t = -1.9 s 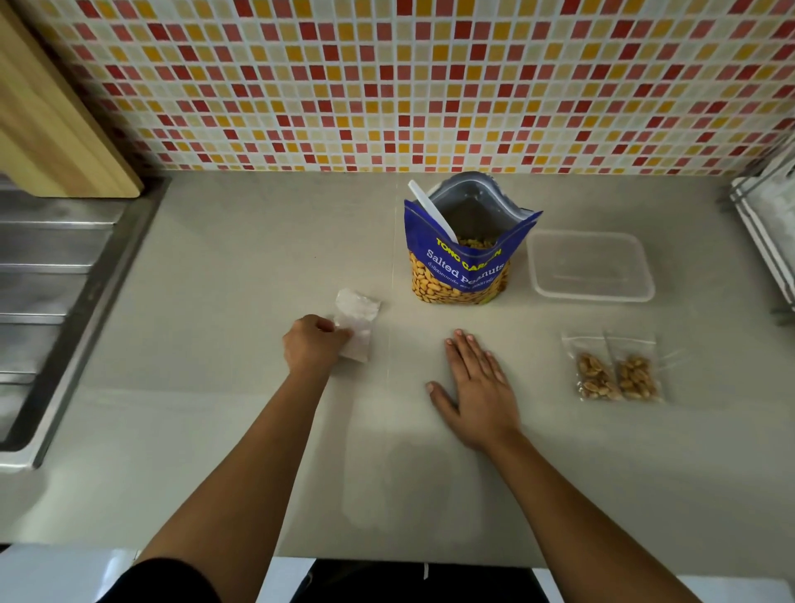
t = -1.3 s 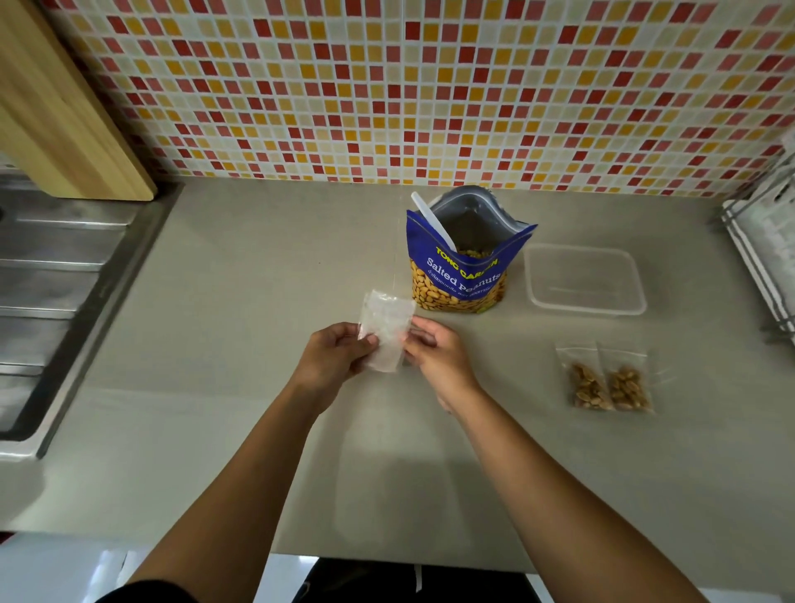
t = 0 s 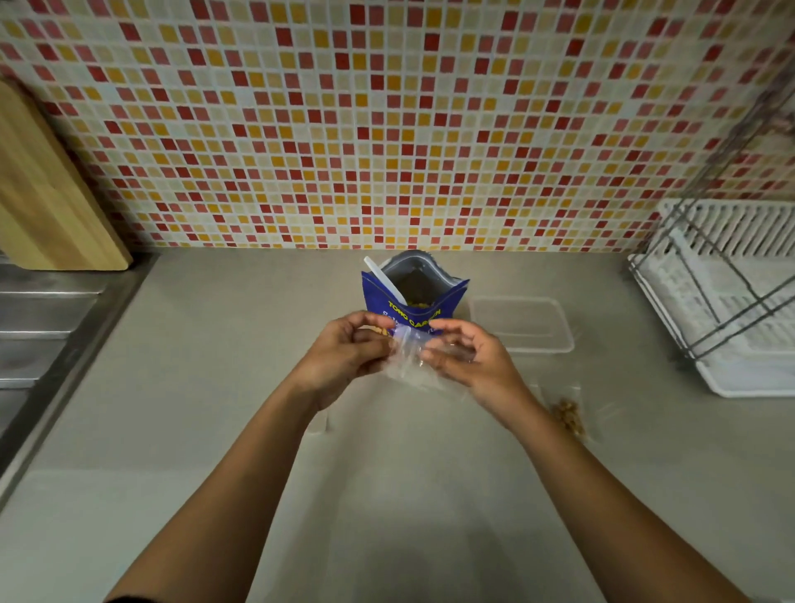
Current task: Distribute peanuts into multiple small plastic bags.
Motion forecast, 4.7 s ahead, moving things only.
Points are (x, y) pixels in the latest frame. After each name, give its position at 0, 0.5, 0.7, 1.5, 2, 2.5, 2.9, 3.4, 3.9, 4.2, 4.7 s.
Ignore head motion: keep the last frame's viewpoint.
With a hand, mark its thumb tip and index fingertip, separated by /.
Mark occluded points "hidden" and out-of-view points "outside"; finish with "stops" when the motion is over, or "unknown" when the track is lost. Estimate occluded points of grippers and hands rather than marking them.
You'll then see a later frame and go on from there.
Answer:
small clear zip bag: (417, 361) (435, 311) (434, 302) (449, 284) (474, 283) (457, 294) (466, 292) (475, 282) (445, 277) (436, 274) (444, 262)
white plastic spoon: (386, 282) (386, 282) (386, 282) (402, 283) (412, 283) (406, 283) (402, 284) (402, 276) (364, 250) (368, 237) (367, 172)
left hand: (392, 346)/(397, 325) (394, 299)/(378, 272) (392, 294)/(373, 266) (416, 259)/(398, 236) (400, 253)/(395, 254) (389, 262)/(387, 278) (387, 254)/(388, 265) (361, 242)/(365, 253) (323, 218)/(317, 220) (338, 199)/(337, 204) (333, 117)/(343, 133)
right hand: (421, 354)/(429, 325) (457, 312)/(468, 272) (470, 306)/(481, 264) (425, 301)/(437, 250) (446, 290)/(463, 258) (436, 308)/(449, 271) (445, 306)/(456, 267) (450, 291)/(466, 253) (419, 291)/(440, 251) (407, 286)/(428, 249) (417, 265)/(442, 234)

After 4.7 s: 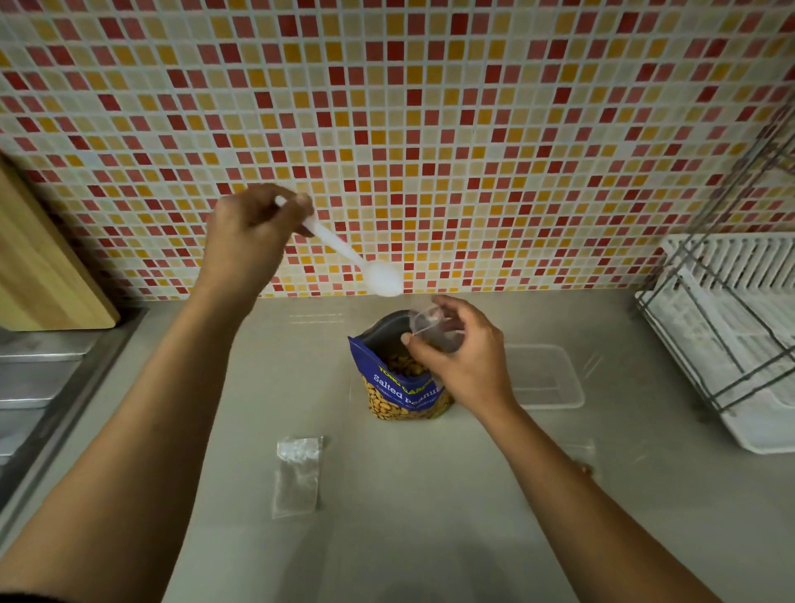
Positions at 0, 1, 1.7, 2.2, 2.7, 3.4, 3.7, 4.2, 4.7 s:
small clear zip bag: (435, 328) (450, 353) (468, 334) (443, 341) (430, 338) (459, 347) (470, 357) (489, 343) (505, 433)
white plastic spoon: (343, 247) (413, 361) (387, 338) (351, 298) (378, 289) (391, 327) (387, 333) (381, 343) (381, 343)
left hand: (305, 192)/(317, 205) (403, 333)/(401, 344) (342, 309)/(348, 318) (309, 267)/(304, 268) (352, 236)/(356, 244) (376, 272)/(377, 286) (389, 325)/(383, 318) (463, 365)/(473, 363) (491, 450)/(500, 453)
right hand: (405, 334)/(432, 297) (430, 351)/(444, 319) (448, 340)/(465, 308) (413, 353)/(440, 311) (399, 344)/(427, 308) (440, 320)/(468, 308) (459, 305)/(488, 306) (499, 308)/(503, 296) (519, 406)/(512, 398)

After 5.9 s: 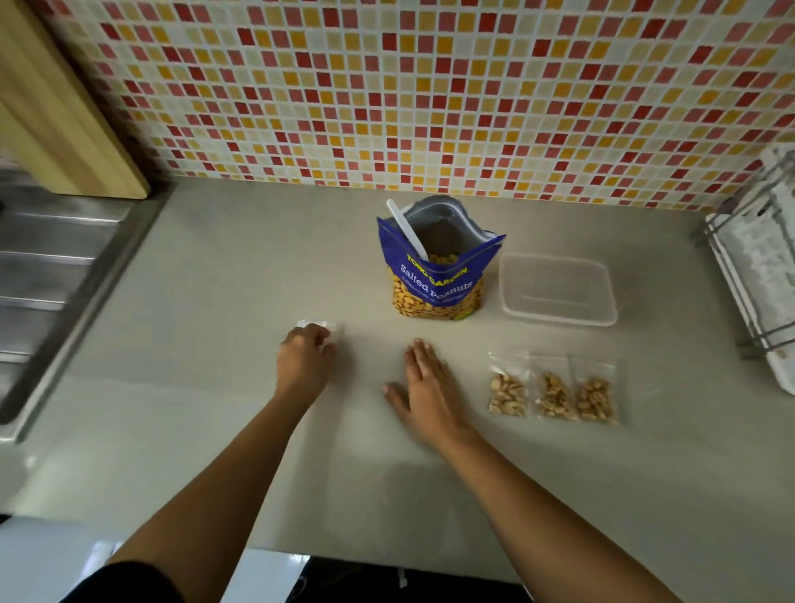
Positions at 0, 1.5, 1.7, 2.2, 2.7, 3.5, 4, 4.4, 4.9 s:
small clear zip bag: (318, 336) (368, 355) (384, 342) (429, 289) (457, 248) (498, 225) (500, 223) (503, 221) (507, 227)
white plastic spoon: (407, 231) (407, 231) (407, 231) (407, 231) (411, 233) (418, 235) (449, 219) (440, 218) (437, 224)
left hand: (323, 346)/(317, 334) (351, 317)/(360, 325) (367, 317)/(374, 316) (394, 264)/(406, 259) (420, 234)/(431, 232) (403, 212)/(392, 208) (428, 199)/(417, 194) (447, 180)/(435, 192) (415, 209)/(405, 228)
right hand: (387, 383)/(410, 349) (385, 332)/(385, 311) (395, 313)/(398, 287) (459, 283)/(490, 236) (425, 280)/(457, 180) (463, 245)/(490, 201) (474, 236)/(491, 211) (482, 238)/(494, 215) (482, 241)/(494, 214)

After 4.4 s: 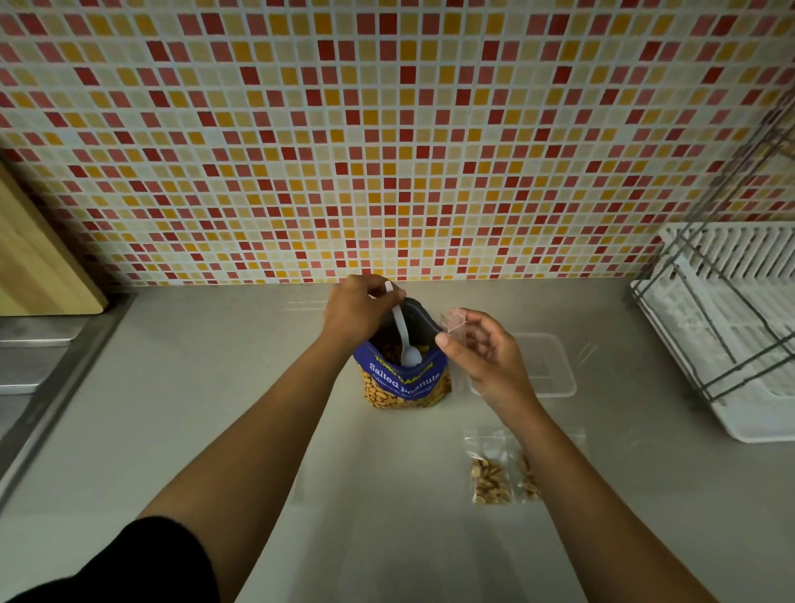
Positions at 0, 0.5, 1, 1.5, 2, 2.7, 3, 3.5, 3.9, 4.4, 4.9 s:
small clear zip bag: (457, 332) (461, 335) (459, 332) (466, 327) (443, 329) (422, 314) (465, 319) (461, 339) (462, 340) (472, 334) (441, 330)
white plastic spoon: (401, 324) (398, 331) (396, 337) (383, 326) (343, 305) (390, 256) (370, 296) (398, 339) (392, 335) (374, 324) (337, 300)
left hand: (403, 285)/(394, 295) (377, 313)/(370, 330) (374, 303)/(383, 320) (347, 294)/(355, 304) (300, 275)/(301, 281) (382, 196)/(374, 210) (361, 265)/(361, 274) (382, 312)/(387, 326) (369, 299)/(373, 314) (338, 292)/(345, 304) (298, 272)/(298, 277)
right hand: (442, 342)/(449, 316) (441, 343)/(449, 314) (439, 341)/(447, 317) (447, 333)/(454, 309) (415, 344)/(439, 297) (395, 318)/(418, 283) (439, 324)/(456, 298) (437, 340)/(453, 318) (440, 342)/(454, 313) (446, 330)/(463, 297) (413, 346)/(439, 298)

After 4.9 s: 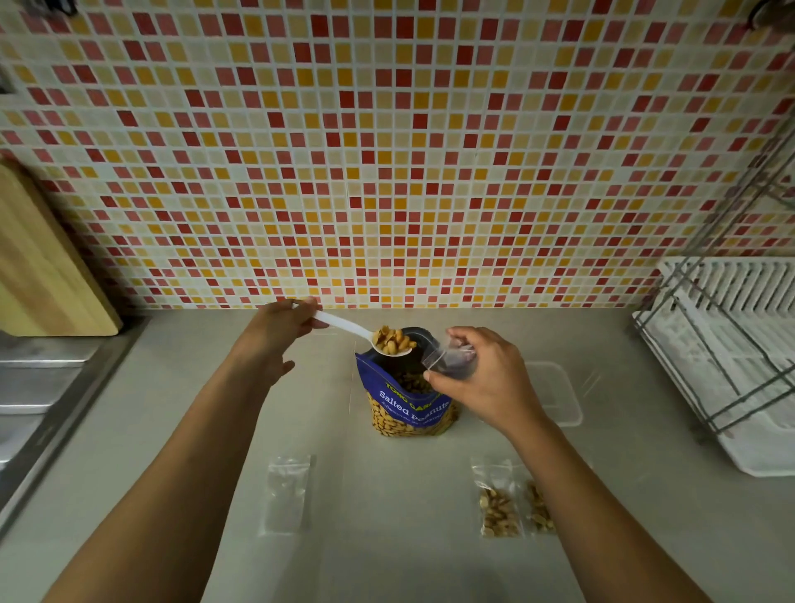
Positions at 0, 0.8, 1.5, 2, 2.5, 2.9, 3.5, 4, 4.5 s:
small clear zip bag: (451, 358) (428, 354) (466, 388) (459, 372) (463, 456) (460, 497) stops
small clear zip bag: (286, 495) (286, 495) (286, 495) (286, 495) (286, 495) (286, 495) (286, 495) (279, 489) (287, 469)
white plastic spoon: (350, 327) (410, 311) (376, 361) stops
left hand: (315, 300)/(315, 305) (411, 259)/(403, 277) (371, 344)/(363, 340) (462, 400)/(462, 381) (462, 480)/(470, 499) (449, 512)/(442, 514) (328, 475)/(327, 463) (289, 492)/(279, 492) (312, 468)/(304, 469)
right hand: (424, 373)/(448, 327) (399, 359)/(427, 324) (448, 351)/(482, 368) (456, 341)/(472, 344) (472, 432)/(472, 428) (464, 471)/(465, 463) (396, 496)/(396, 474) (359, 526)/(382, 477) (322, 492)/(335, 472)

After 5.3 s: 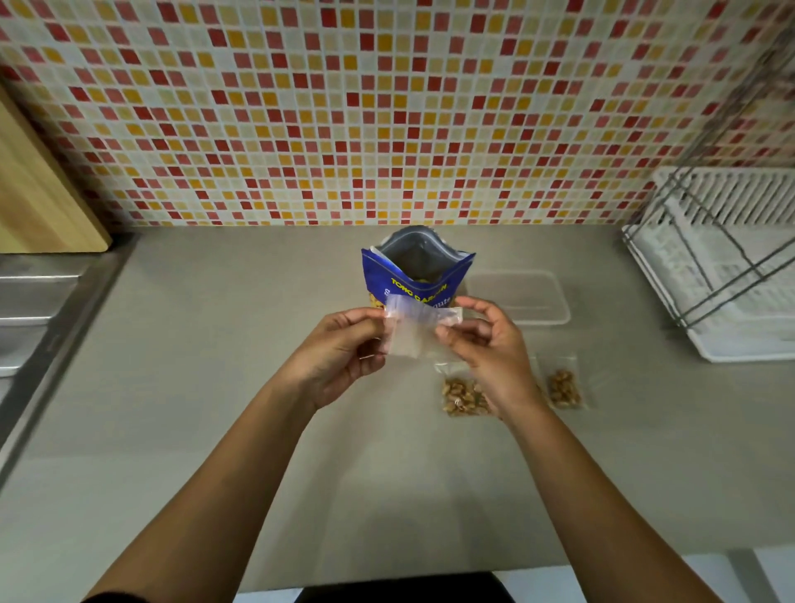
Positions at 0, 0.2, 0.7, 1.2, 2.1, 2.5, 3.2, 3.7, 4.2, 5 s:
small clear zip bag: (419, 327) (435, 317) (445, 302) (465, 284) (481, 252) (477, 252) (484, 249) (472, 245) (442, 235) (482, 260)
white plastic spoon: (385, 259) (385, 259) (385, 259) (385, 259) (415, 256) (410, 255) (402, 254) (371, 248) (393, 202) (412, 282)
left hand: (390, 324)/(400, 319) (391, 313)/(400, 316) (407, 297)/(417, 296) (415, 256)/(417, 265) (404, 224)/(396, 227) (395, 241)/(388, 253) (370, 218)/(375, 231) (329, 218)/(339, 228) (371, 149)/(382, 163) (412, 245)/(405, 252)
right hand: (438, 328)/(455, 299) (464, 310)/(482, 283) (411, 339)/(430, 257) (433, 301)/(442, 264) (454, 270)/(459, 245) (453, 274)/(458, 246) (455, 274)/(461, 245) (443, 266)/(463, 236) (408, 252)/(429, 222) (457, 271)/(470, 248)

